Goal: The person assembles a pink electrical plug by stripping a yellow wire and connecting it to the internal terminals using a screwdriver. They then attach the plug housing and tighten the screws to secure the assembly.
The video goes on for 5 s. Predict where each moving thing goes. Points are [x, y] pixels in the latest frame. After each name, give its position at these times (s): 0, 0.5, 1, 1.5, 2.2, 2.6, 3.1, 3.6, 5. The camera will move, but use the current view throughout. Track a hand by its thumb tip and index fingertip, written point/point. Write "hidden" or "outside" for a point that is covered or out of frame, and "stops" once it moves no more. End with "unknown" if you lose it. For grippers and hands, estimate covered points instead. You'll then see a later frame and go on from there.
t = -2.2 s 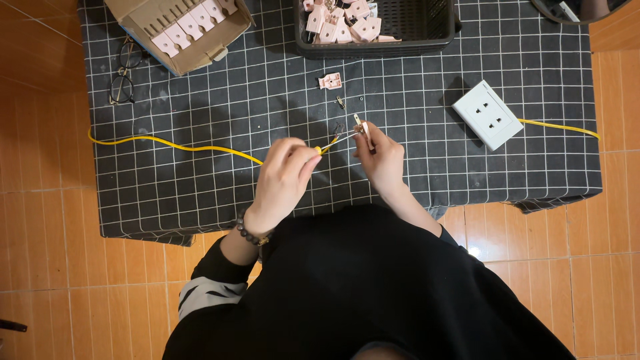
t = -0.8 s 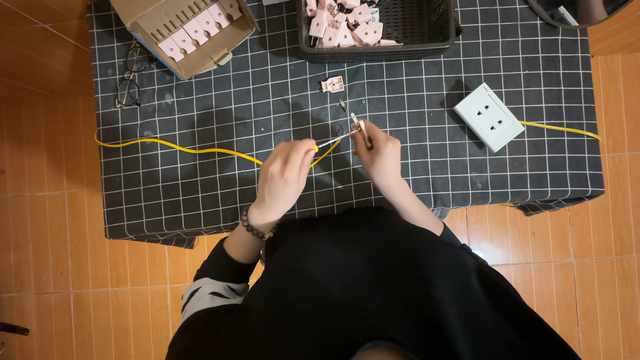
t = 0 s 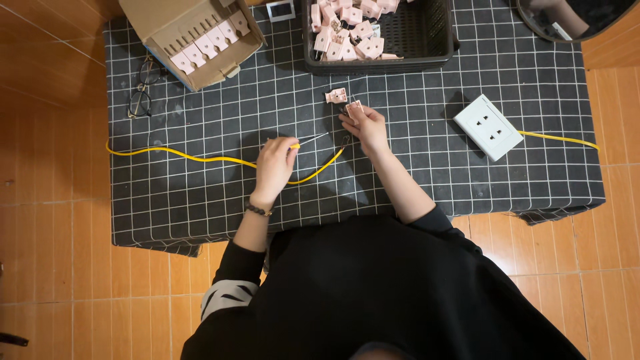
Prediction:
yellow and blue screwdriver: [295, 146] [285, 153] [285, 153] [285, 153] [285, 153] [285, 153] [297, 144] [311, 137] [334, 153]
pink plug body: [354, 109] [354, 133] [359, 142] [370, 138] [360, 150] [357, 153] [369, 144] [378, 138] [376, 139]
metal plug prong: [343, 116] [332, 136] [338, 145] [334, 140] [352, 146] [349, 142] hidden hidden hidden
left hand: [299, 146]/[299, 138] [329, 139]/[333, 124] [337, 146]/[339, 140] [327, 142]/[330, 132] [342, 145]/[348, 148] [341, 147]/[345, 149] [295, 151]/[301, 137] [313, 145]/[312, 132] [334, 160]/[333, 151]
right hand: [349, 97]/[345, 102] [351, 126]/[341, 130] [354, 138]/[344, 138] [368, 133]/[357, 136] [351, 161]/[347, 155] [349, 155]/[347, 162] [364, 143]/[357, 142] [373, 137]/[367, 134] [371, 141]/[371, 131]

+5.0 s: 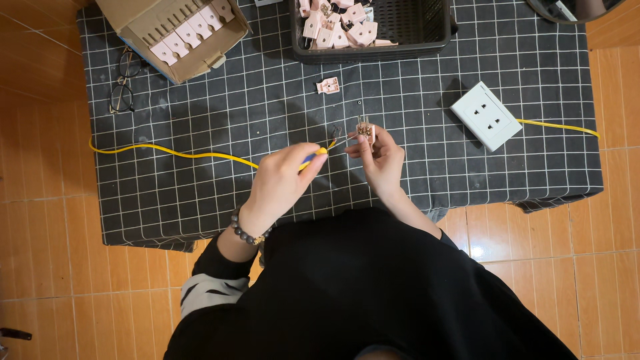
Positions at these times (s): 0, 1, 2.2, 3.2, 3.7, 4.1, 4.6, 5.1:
yellow and blue screwdriver: [319, 152] [323, 151] [286, 131] stops
pink plug body: [366, 133] [356, 138] [367, 141] [363, 137] [362, 137] [359, 140] [367, 141] [381, 145]
pink plug cover: [328, 86] [328, 86] [328, 86] [313, 94] [352, 136] [354, 140] [367, 139] hidden
left hand: [321, 158]/[319, 149] [330, 157]/[337, 148] [292, 132]/[297, 124] [315, 104]/[324, 85] [350, 149]/[357, 123] [352, 152]/[359, 127] [365, 158]/[370, 131] [368, 95]/[364, 88]
right hand: [361, 135]/[361, 124] [351, 141]/[351, 131] [361, 137]/[355, 133] [370, 129]/[354, 125] [367, 134]/[353, 126] [364, 138]/[351, 126] [358, 138]/[355, 130] [379, 140]/[372, 142]

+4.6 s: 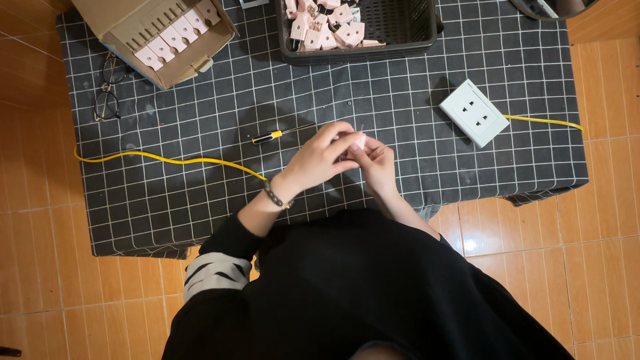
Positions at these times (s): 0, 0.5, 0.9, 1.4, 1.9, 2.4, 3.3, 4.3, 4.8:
pink plug body: [358, 143] [372, 146] [374, 141] [361, 135] [352, 145] [377, 177] [347, 141] [352, 138] [359, 135]
left hand: [357, 161]/[361, 134] [358, 97]/[354, 90] [358, 92]/[354, 93] [357, 131]/[363, 129] [347, 150]/[346, 142] [358, 140]/[359, 129] [343, 147]/[344, 143] [274, 134]/[278, 121] [284, 138]/[281, 127]
right hand: [349, 141]/[346, 132] [370, 141]/[364, 144] [368, 140]/[364, 138] [356, 140]/[358, 127] [346, 151]/[348, 143] [370, 180]/[372, 178] [340, 147]/[344, 143] [345, 147]/[348, 142] [354, 141]/[356, 139]

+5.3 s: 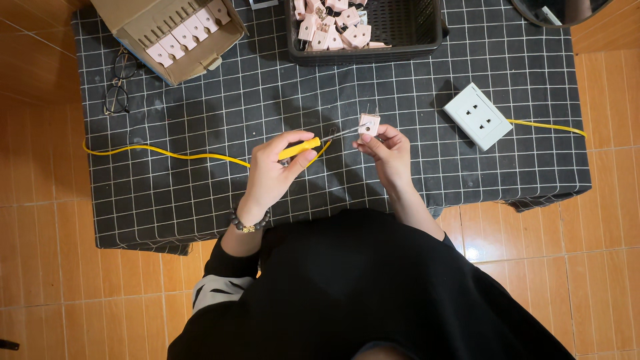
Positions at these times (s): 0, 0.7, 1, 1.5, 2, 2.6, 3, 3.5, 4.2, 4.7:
yellow and blue screwdriver: [311, 144] [316, 147] [320, 153] [319, 158] [321, 157] [319, 155] [317, 153] stops
pink plug body: [369, 125] [370, 126] [370, 126] [368, 128] [367, 128] [363, 133] stops
left hand: [313, 151]/[312, 132] [317, 153]/[314, 140] [321, 159]/[319, 149] [322, 160]/[320, 153] [320, 162]/[323, 157] [324, 162]/[321, 152] [316, 157]/[317, 144] [318, 155]/[313, 142] [310, 152]/[307, 141] [316, 158]/[323, 150]
right hand: [363, 134]/[366, 132] [363, 135]/[368, 131] [363, 137]/[367, 131] [360, 138]/[365, 131] [359, 138]/[366, 133] [354, 143]/[367, 138] stops

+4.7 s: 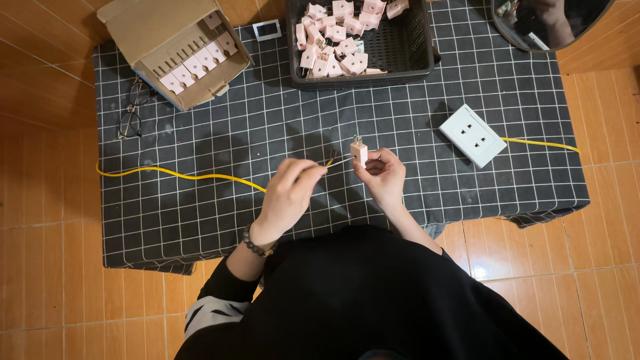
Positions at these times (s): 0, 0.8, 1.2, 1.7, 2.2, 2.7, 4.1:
yellow and blue screwdriver: [319, 168] [320, 175] [318, 174] [321, 171] [294, 149] stops
pink plug body: [359, 153] [360, 155] [365, 152] [364, 149] [350, 160] [242, 84] [200, 28]
left hand: [318, 176]/[325, 169] [322, 181]/[330, 180] [312, 174]/[317, 174] [320, 178]/[327, 166] [322, 159]/[321, 150] [231, 88]/[230, 79] [266, 30]/[272, 19]
right hand: [352, 163]/[363, 158] [354, 164]/[365, 160] [359, 163]/[372, 155] [363, 161]/[372, 151] [341, 168]/[349, 159] [336, 166]/[337, 155] [339, 161]/[336, 158]

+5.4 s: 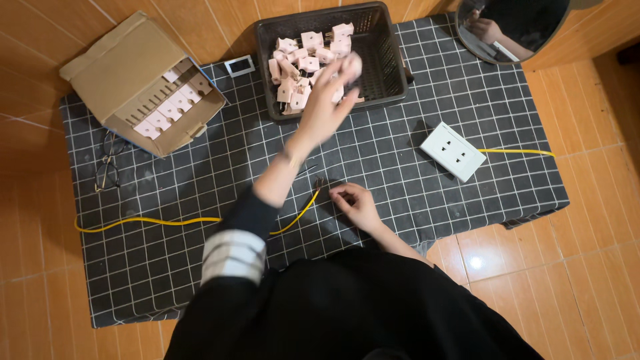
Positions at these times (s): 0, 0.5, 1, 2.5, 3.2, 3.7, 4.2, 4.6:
yellow and blue screwdriver: [304, 168] [304, 168] [282, 191] [296, 187] [290, 184] stops
pink two-pin plug: [351, 68] [322, 183] [333, 164] stops
left hand: [361, 89]/[360, 58] [311, 194]/[313, 180] [276, 197]/[281, 185] [295, 187]/[297, 181] [284, 181]/[290, 178] [284, 182]/[290, 173] stops
right hand: [331, 193]/[328, 192] [326, 173]/[308, 172] [338, 162]/[320, 152] [333, 167]/[326, 153] stops

